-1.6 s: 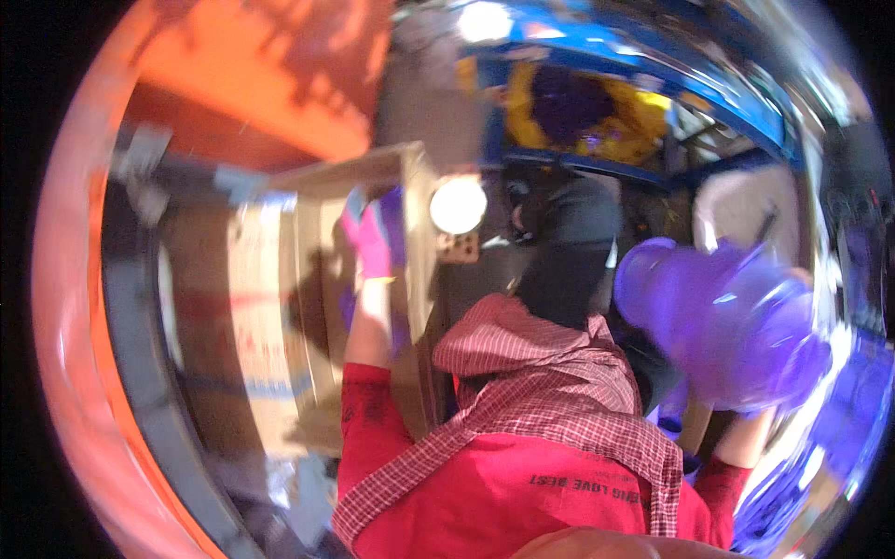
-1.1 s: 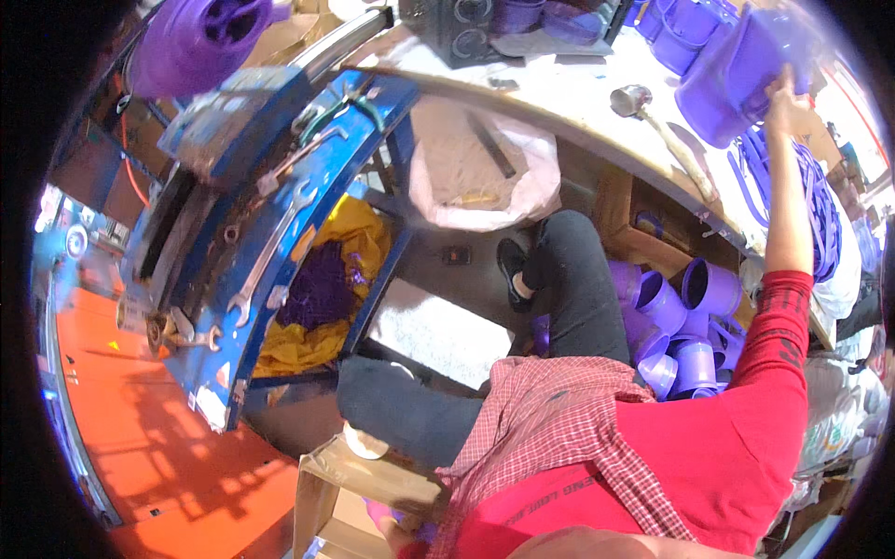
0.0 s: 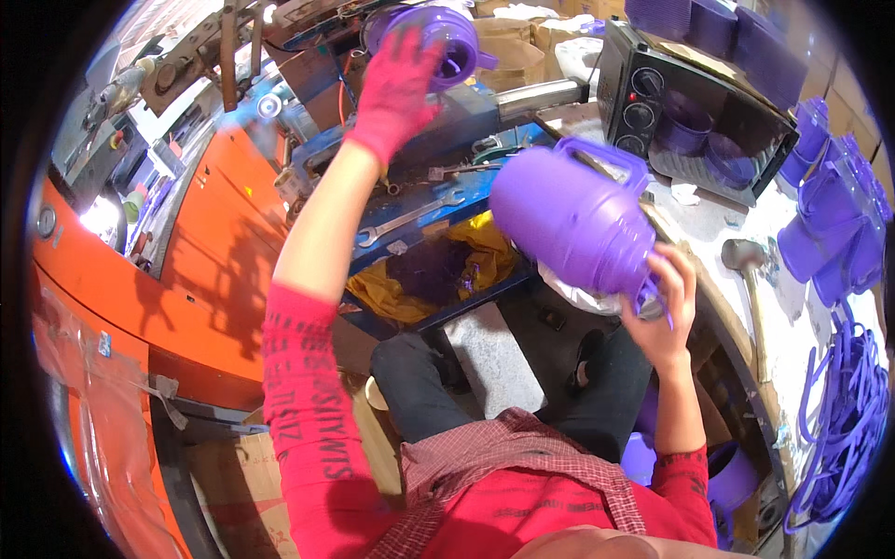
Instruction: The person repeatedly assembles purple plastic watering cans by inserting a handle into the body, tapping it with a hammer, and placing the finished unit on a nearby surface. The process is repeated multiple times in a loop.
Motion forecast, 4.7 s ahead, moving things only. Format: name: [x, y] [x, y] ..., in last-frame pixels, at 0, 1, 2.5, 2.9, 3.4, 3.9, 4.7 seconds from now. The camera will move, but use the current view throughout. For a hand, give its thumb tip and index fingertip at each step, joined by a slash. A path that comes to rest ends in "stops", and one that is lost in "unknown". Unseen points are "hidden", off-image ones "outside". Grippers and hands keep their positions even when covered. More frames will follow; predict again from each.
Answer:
purple plastic jug body: [431, 46] [444, 393] [500, 361] [510, 354] [512, 358] [472, 294] [499, 367]
purple plastic jug body: [573, 221] [420, 63] hidden hidden hidden hidden hidden
dark metal pipe: [617, 244] [617, 244] [626, 270] [479, 331] [482, 330] [563, 250] [600, 260]
left hand: [439, 90]/[445, 44] [407, 438]/[388, 402] [511, 368]/[478, 337] [517, 367]/[486, 337] [518, 370]/[489, 340] [509, 331]/[509, 307] [511, 381]/[483, 343]
right hand: [629, 294]/[649, 257] [432, 73]/[482, 17] [620, 289]/[632, 268] [526, 316]/[535, 323] [478, 310]/[489, 317] [567, 276]/[572, 268] [610, 284]/[614, 281]

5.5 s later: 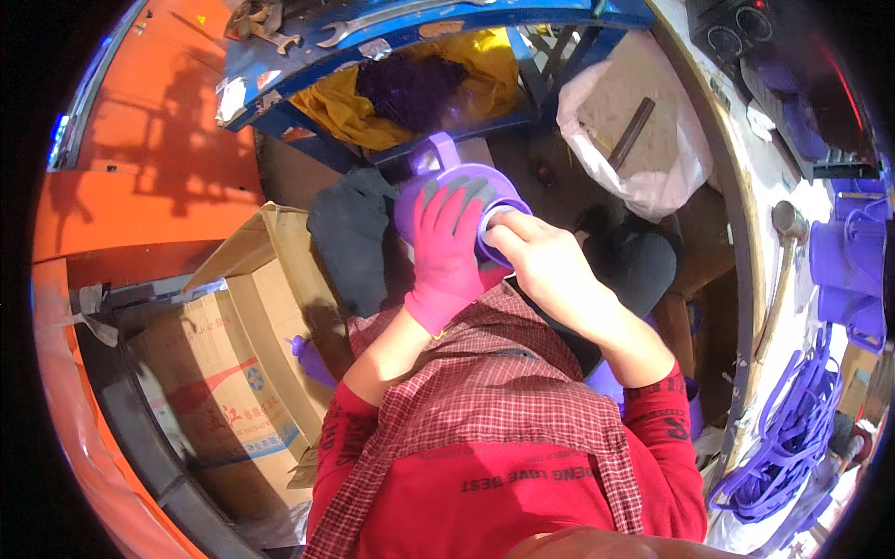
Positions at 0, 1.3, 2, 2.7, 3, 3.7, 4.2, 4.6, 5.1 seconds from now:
purple plastic jug body: [459, 210] [475, 227] [495, 227] [480, 237] [482, 235] [486, 228] stops
wooden-handled hammer: [785, 256] [785, 256] [785, 256] [785, 256] [785, 256] [785, 256] [772, 224] [656, 215] [523, 238]
white cylindrical block: hidden hidden hidden hidden hidden [346, 211] [329, 169] [502, 226] [492, 222]
small white gasket ring: [496, 228] [468, 226] [491, 225] [482, 240] [483, 240] [487, 227] stops
translucent purple collar ring: hidden [813, 129] [510, 234] [483, 230] stops
left hand: [507, 258]/[485, 195] [476, 245]/[451, 196] [476, 279]/[463, 199] [445, 261]/[456, 209] [451, 262]/[463, 205] [347, 225]/[323, 202] [331, 211]/[291, 146] [488, 262]/[516, 191] [484, 263]/[490, 186]
right hand: [504, 259]/[492, 234] [796, 126]/[804, 114] [542, 235]/[541, 214] [494, 270]/[517, 225] [495, 268]/[518, 225] [666, 249]/[689, 226] [758, 221]/[754, 224] [623, 229]/[625, 244] [531, 255]/[533, 232]

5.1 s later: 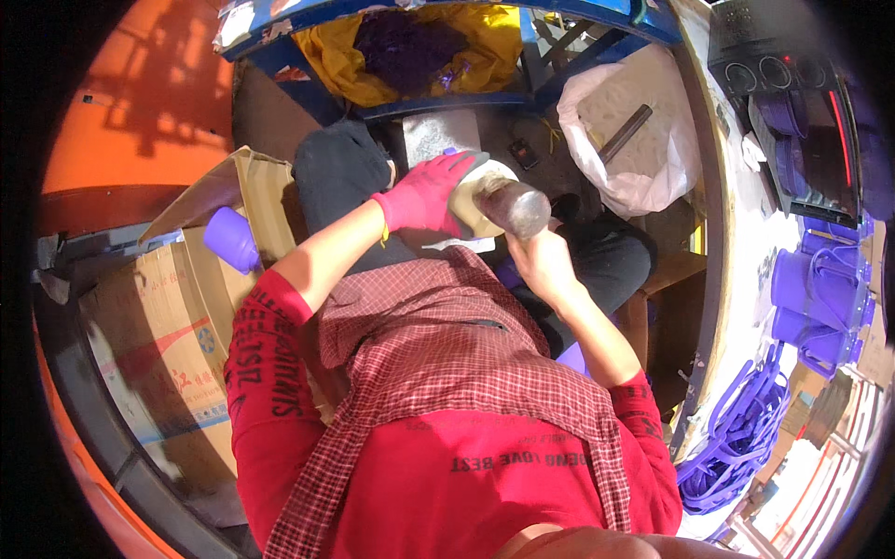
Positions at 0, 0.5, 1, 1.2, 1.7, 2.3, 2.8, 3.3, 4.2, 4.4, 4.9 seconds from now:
purple plastic jug body: [466, 201] [466, 201] [466, 201] [466, 201] [470, 207] [492, 178] [492, 198] [491, 175] [505, 201] [511, 199] [474, 193]
wooden-handled hammer: [517, 217] [749, 258] [750, 277] [751, 283] [752, 299] stops
white cylindrical block: [480, 196] [500, 198] [301, 154] hidden hidden hidden hidden hidden hidden hidden hidden
translucent purple collar ring: [467, 200] [467, 200] [467, 200] [467, 200] [474, 210] [410, 171] [408, 190] [400, 150] [443, 157] [452, 155] [417, 155]
purple cylindrical jug base: hidden hidden [572, 356] [553, 359] [667, 305] [678, 221] [677, 243] [672, 241] [627, 280] [633, 280] [593, 264]
left hand: [464, 236]/[483, 160] [482, 237]/[523, 176] [301, 148]/[265, 121] [305, 184]/[284, 165] [457, 218]/[496, 204] [377, 159]/[399, 150] [395, 164]/[411, 147] [362, 124]/[389, 110] [415, 126]/[426, 117] [418, 128]/[429, 119] [409, 123]/[424, 119]
right hand: [517, 234]/[522, 212] [723, 258]/[737, 261] [595, 326]/[607, 313] [551, 338]/[567, 322] [688, 351]/[694, 354] [689, 289]/[697, 293] [688, 329]/[691, 324] [665, 313]/[670, 314] [701, 304]/[695, 244] [700, 311]/[699, 254] [677, 313]/[675, 267]

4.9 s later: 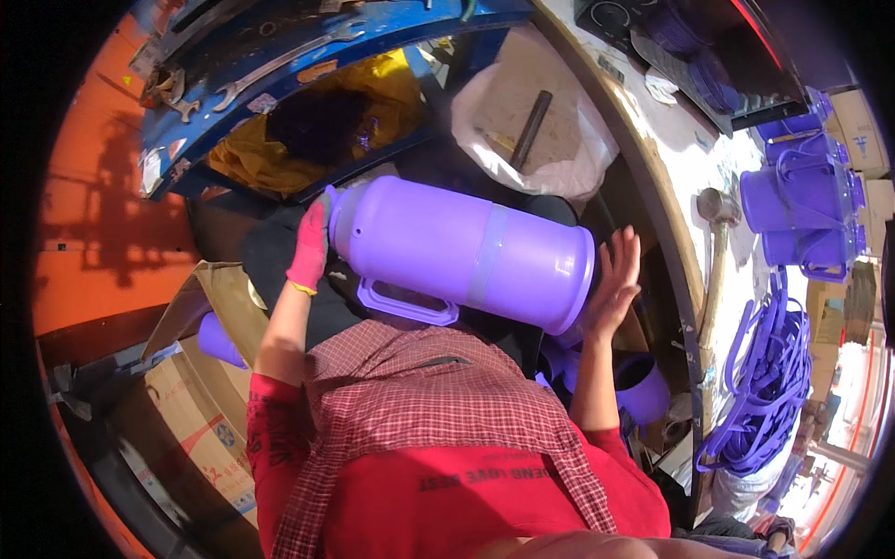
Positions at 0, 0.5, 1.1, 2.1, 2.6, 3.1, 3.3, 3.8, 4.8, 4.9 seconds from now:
purple plastic jug body: [408, 240] [388, 212] [344, 190] [414, 334] [422, 332] [430, 325] [428, 337] [433, 331] [417, 346] [419, 351]
translucent purple collar ring: [345, 224] [301, 209] [235, 159] [399, 337] [417, 332] [470, 318] [470, 329] [471, 319] [402, 348] [403, 353]
purple cylindrical jug base: [534, 270] [561, 231] [521, 238] hidden hidden hidden hidden hidden hidden hidden
purple plastic carry handle: hidden hidden hidden [498, 202] [440, 177] [328, 194] [325, 208] [345, 202] [453, 208] [445, 195]
left hand: [320, 201]/[337, 190] [265, 207]/[276, 175] [226, 191]/[231, 115] [365, 240]/[382, 226] [328, 261]/[354, 243] [373, 248]/[389, 231] [366, 260]/[381, 238] [383, 252]/[395, 236] [355, 284]/[372, 274] [332, 280]/[358, 270]
right hand: [631, 290]/[622, 241] [608, 277]/[587, 279] [692, 325]/[697, 315] [501, 243]/[464, 232] [467, 220]/[446, 206] [493, 243]/[480, 218] [494, 252]/[481, 226] [499, 251]/[486, 229] [472, 270]/[455, 248] [472, 284]/[453, 246]

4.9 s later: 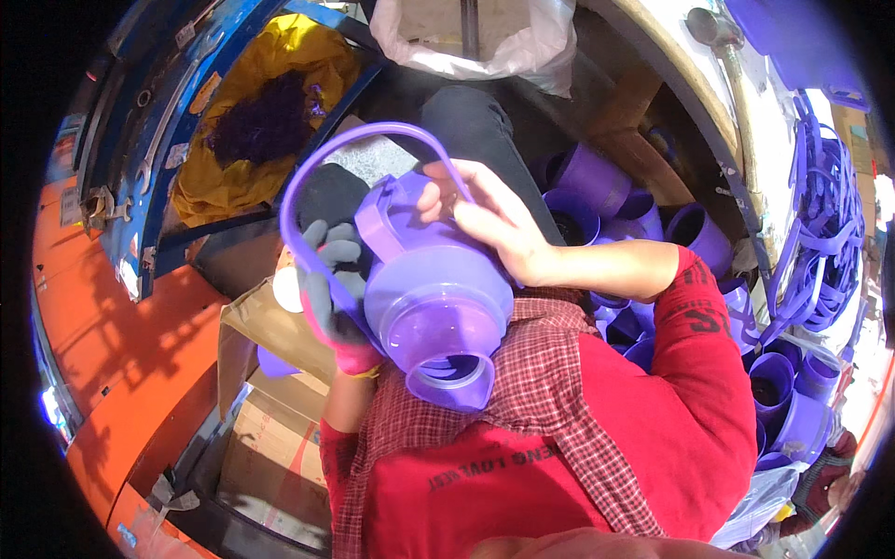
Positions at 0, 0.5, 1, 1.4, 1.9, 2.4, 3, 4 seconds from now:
purple plastic jug body: [438, 298] [461, 248] hidden hidden hidden hidden hidden hidden
purple plastic jug body: [340, 402] [340, 402] [354, 390] [325, 386] [240, 270] [284, 197] [378, 69] hidden
translucent purple collar ring: [439, 293] [455, 244] [770, 102] hidden hidden hidden hidden hidden
purple cylindrical jug base: hidden hidden outside [772, 80] [781, 65] stops
purple plastic carry handle: [364, 131] [372, 202] [681, 60] [817, 53] [809, 41] [801, 28] stops
left hand: [322, 268]/[347, 242] [363, 256]/[352, 228] [361, 349]/[346, 356] [319, 281]/[306, 278] [286, 245]/[277, 224] [191, 165]/[177, 130] unknown
right hand: [459, 204]/[425, 172] [422, 178]/[377, 162] unknown

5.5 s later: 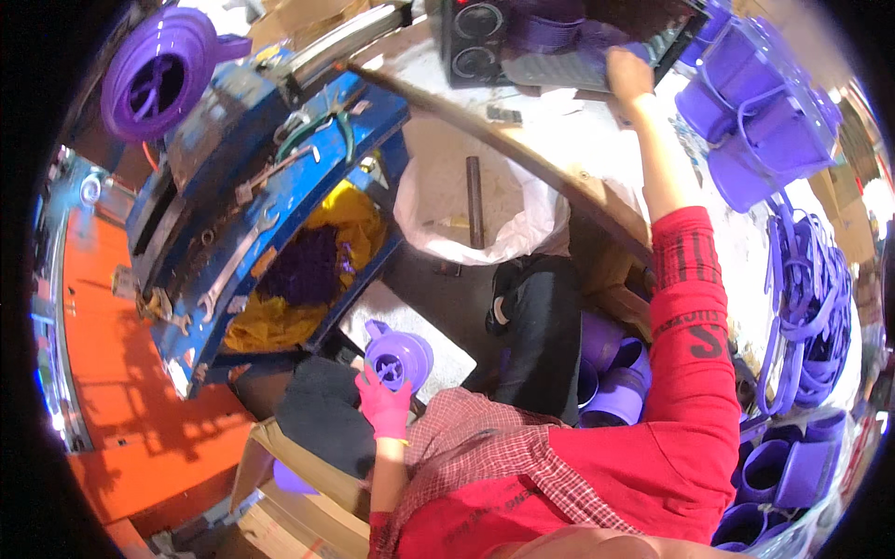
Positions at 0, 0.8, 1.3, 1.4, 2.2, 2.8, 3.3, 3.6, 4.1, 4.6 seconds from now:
purple plastic jug body: [397, 361] [396, 347] [401, 343] [402, 342] [366, 308] [402, 367] [400, 364] [372, 373] [361, 379] [397, 344]
dark metal pipe: [474, 201] [482, 196] [351, 364] [352, 350] [487, 198] [468, 210] stops
small white gasket ring: hidden hidden hidden hidden hidden hidden [449, 288] [383, 374] [389, 387] [400, 357]
left hand: [409, 384]/[364, 363] [417, 357]/[375, 341] [430, 352]/[381, 333] [432, 352]/[383, 336] [399, 329]/[374, 297] [428, 386]/[387, 355] [427, 381]/[372, 353] [412, 385]/[351, 364] [415, 391]/[368, 365] [425, 368]/[382, 339]
right hand: [613, 59]/[615, 63] [481, 184]/[492, 166] [362, 339]/[378, 336] [357, 328]/[372, 327] [507, 223]/[495, 219] [473, 190]/[469, 187] [437, 276]/[421, 265] [405, 387]/[368, 360] [401, 401]/[380, 385] [424, 358]/[417, 353]

